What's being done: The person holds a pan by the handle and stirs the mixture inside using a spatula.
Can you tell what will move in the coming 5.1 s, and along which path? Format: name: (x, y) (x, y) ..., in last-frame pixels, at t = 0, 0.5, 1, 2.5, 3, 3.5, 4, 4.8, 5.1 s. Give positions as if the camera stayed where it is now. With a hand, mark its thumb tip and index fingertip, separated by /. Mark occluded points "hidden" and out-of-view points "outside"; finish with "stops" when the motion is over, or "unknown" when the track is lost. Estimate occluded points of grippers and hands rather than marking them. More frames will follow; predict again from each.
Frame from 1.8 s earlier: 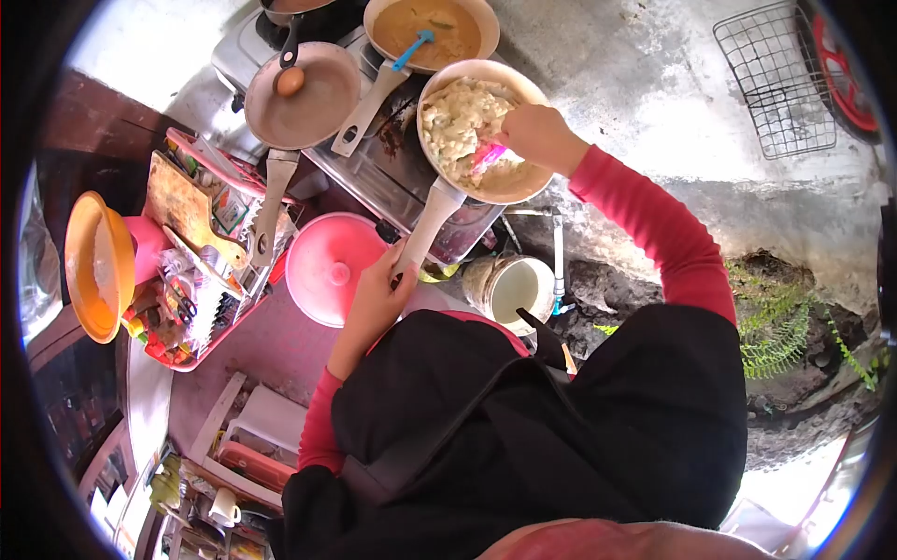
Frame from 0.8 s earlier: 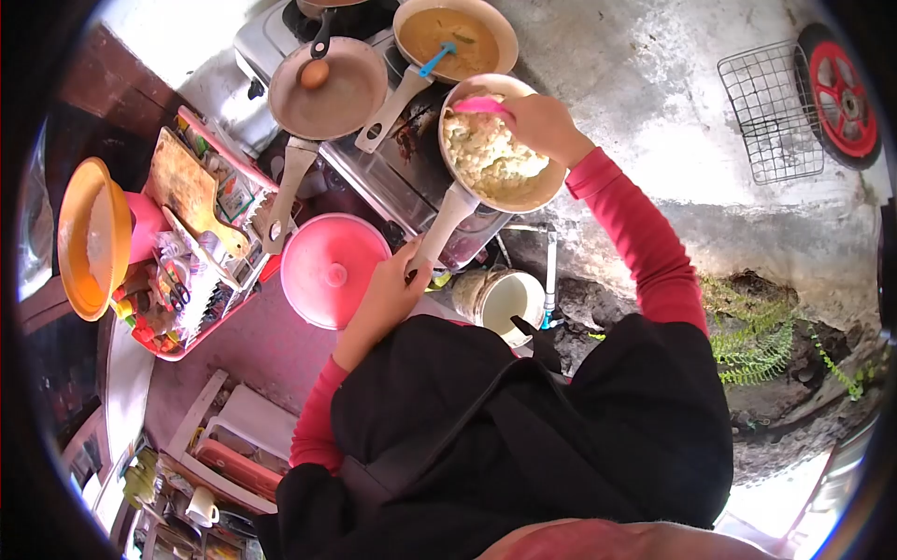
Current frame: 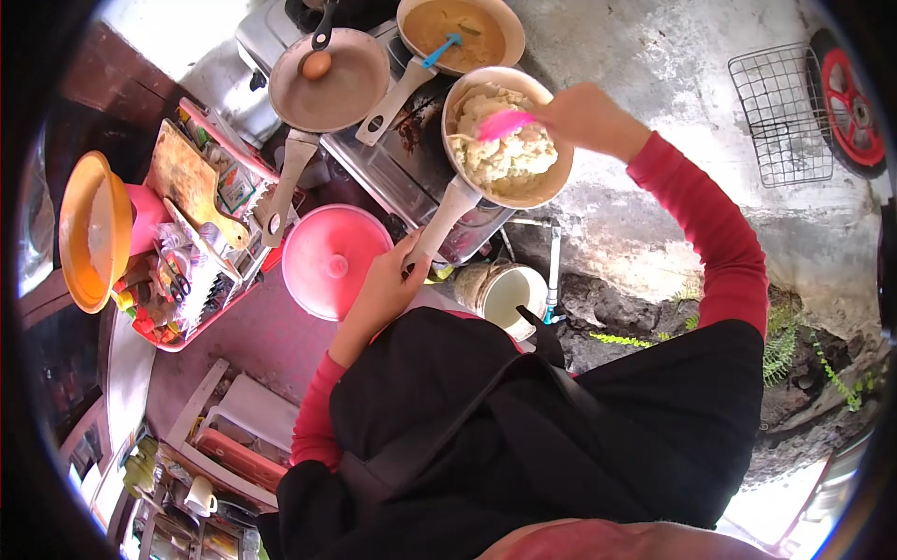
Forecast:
pink spatula: (509, 123) (507, 156) (523, 151) (502, 165) (530, 162) (526, 137) (496, 158) (493, 161) (522, 145)
left hand: (426, 256)/(419, 230) (426, 257)/(422, 231) (425, 256)/(425, 235) (429, 258)/(435, 244) (434, 254)/(442, 243) (434, 256)/(444, 250) (435, 254)/(447, 247) (435, 253)/(440, 233) (435, 254)/(447, 245)
right hand: (538, 123)/(537, 119) (550, 149)/(530, 143) (556, 159)/(565, 165) (527, 183)/(528, 188) (556, 170)/(559, 175) (557, 150)/(557, 151) (528, 157)/(513, 146) (517, 159)/(519, 156) (551, 142)/(557, 140)

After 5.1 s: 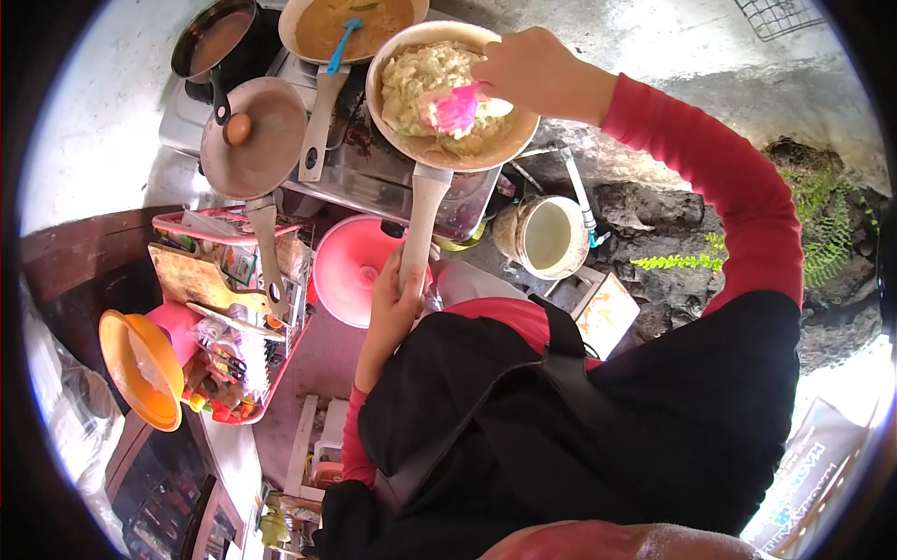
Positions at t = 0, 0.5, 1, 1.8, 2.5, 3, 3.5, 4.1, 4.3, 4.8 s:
beige saucepan of dough: (453, 97) (456, 95) (457, 96) (441, 109) (439, 101) (443, 96) (449, 95) (451, 100) (448, 102) (439, 109)
pink spatula: (460, 105) (465, 99) (433, 97) (498, 59) (517, 87) (490, 130) (463, 95) (518, 95) (504, 60) (491, 114)
right hand: (489, 86)/(497, 80) (487, 84)/(490, 77) (464, 84)/(454, 78) (528, 63)/(536, 62) (533, 67)/(542, 63) (504, 128)/(521, 119) (476, 85)/(495, 94) (546, 90)/(552, 111) (528, 50)/(533, 48) (509, 96)/(515, 101)

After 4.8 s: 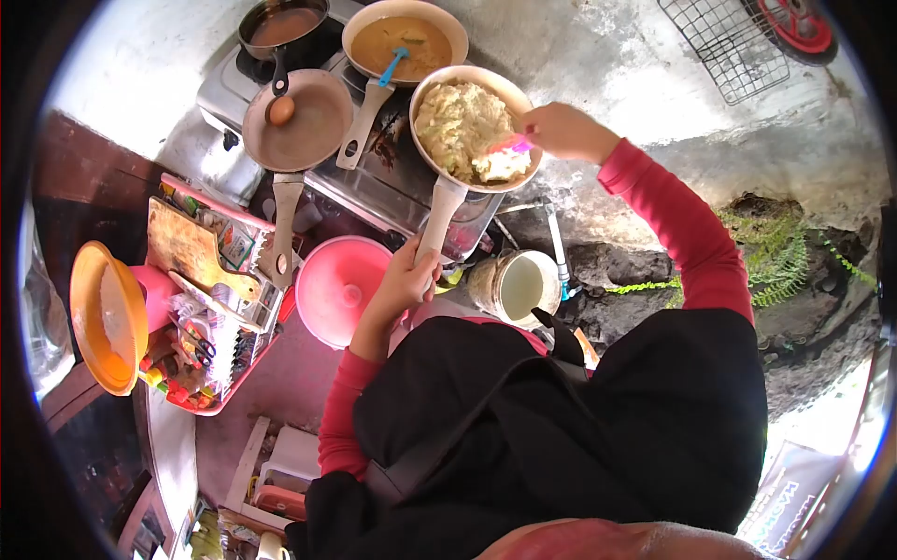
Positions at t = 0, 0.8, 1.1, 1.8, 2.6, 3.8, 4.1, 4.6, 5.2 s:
pink spatula: (513, 143) (528, 112) (484, 84) (504, 102) (510, 100) (516, 105) (523, 130) (526, 121) (508, 121)
left hand: (437, 246)/(441, 247) (435, 248)/(439, 243) (435, 248)/(439, 234) (435, 249)/(440, 236) (434, 246)/(439, 243) (433, 245)/(440, 242) (434, 245)/(441, 238) (385, 250)/(378, 254) (387, 246)/(384, 248)
right hand: (530, 130)/(532, 136) (540, 120)/(543, 121) (497, 79)/(506, 84) (533, 112)/(526, 96) (537, 109)/(539, 112) (540, 108)/(545, 112) (546, 137)/(550, 136) (542, 115)/(556, 117) (515, 123)/(536, 127)

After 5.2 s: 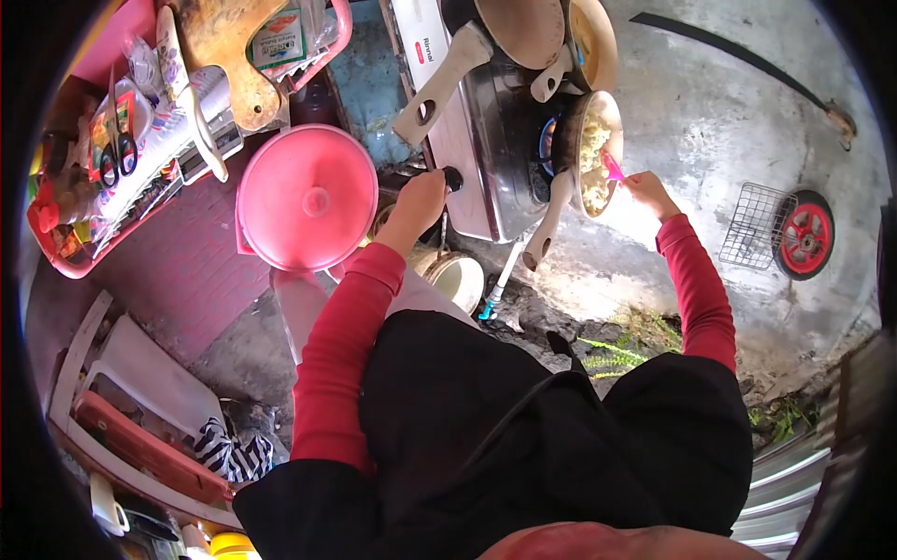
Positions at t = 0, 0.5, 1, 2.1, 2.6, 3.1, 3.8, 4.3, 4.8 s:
pink spatula: (612, 168) (619, 167) (615, 160) (623, 182) (626, 179) (652, 151) (628, 160) (641, 176) (654, 157)
left hand: (446, 183)/(437, 182) (448, 184)/(438, 177) (572, 230)/(553, 238) (567, 241)/(556, 221) (571, 241)/(560, 224) (564, 236)/(555, 219) stops
right hand: (621, 175)/(626, 188) (629, 177)/(623, 182) (626, 177)/(623, 180) (638, 207)/(636, 197) (644, 188)/(639, 192) (667, 170)/(663, 169) (638, 183)/(637, 179) (654, 187)/(649, 190) (668, 169)/(665, 171)

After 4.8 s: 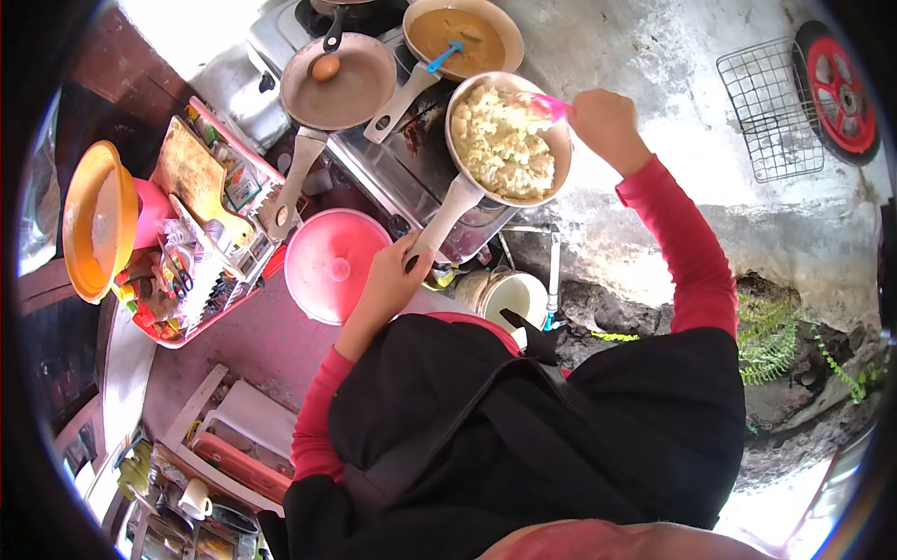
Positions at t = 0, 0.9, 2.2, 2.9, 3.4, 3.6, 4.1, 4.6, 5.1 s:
pink spatula: (549, 106) (530, 135) (531, 119) (548, 131) (545, 154) (551, 162) (531, 173) (528, 134) (534, 125)
right hand: (574, 108)/(578, 112) (584, 140)/(563, 131) (567, 120)/(568, 123) (554, 113)/(560, 112) (554, 149)/(560, 148) (568, 155)/(570, 153) (535, 175)/(547, 174) (548, 133)/(558, 160) (563, 135)/(573, 146)

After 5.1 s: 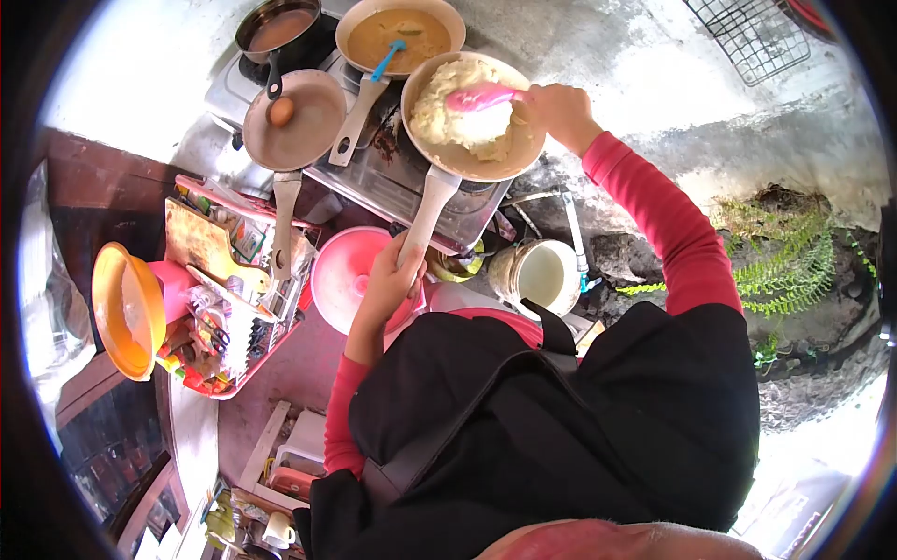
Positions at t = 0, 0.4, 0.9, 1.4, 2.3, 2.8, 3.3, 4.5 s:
pink spatula: (489, 97) (517, 106) (509, 120) (507, 135) (507, 99) (506, 110) (478, 50) (524, 125)
right hand: (521, 97)/(536, 105) (535, 108)/(563, 137) (520, 120)/(565, 135) (514, 126)/(554, 122) (526, 85)/(541, 80) (517, 102)/(532, 97) (496, 49)/(513, 51) (551, 115)/(567, 121)

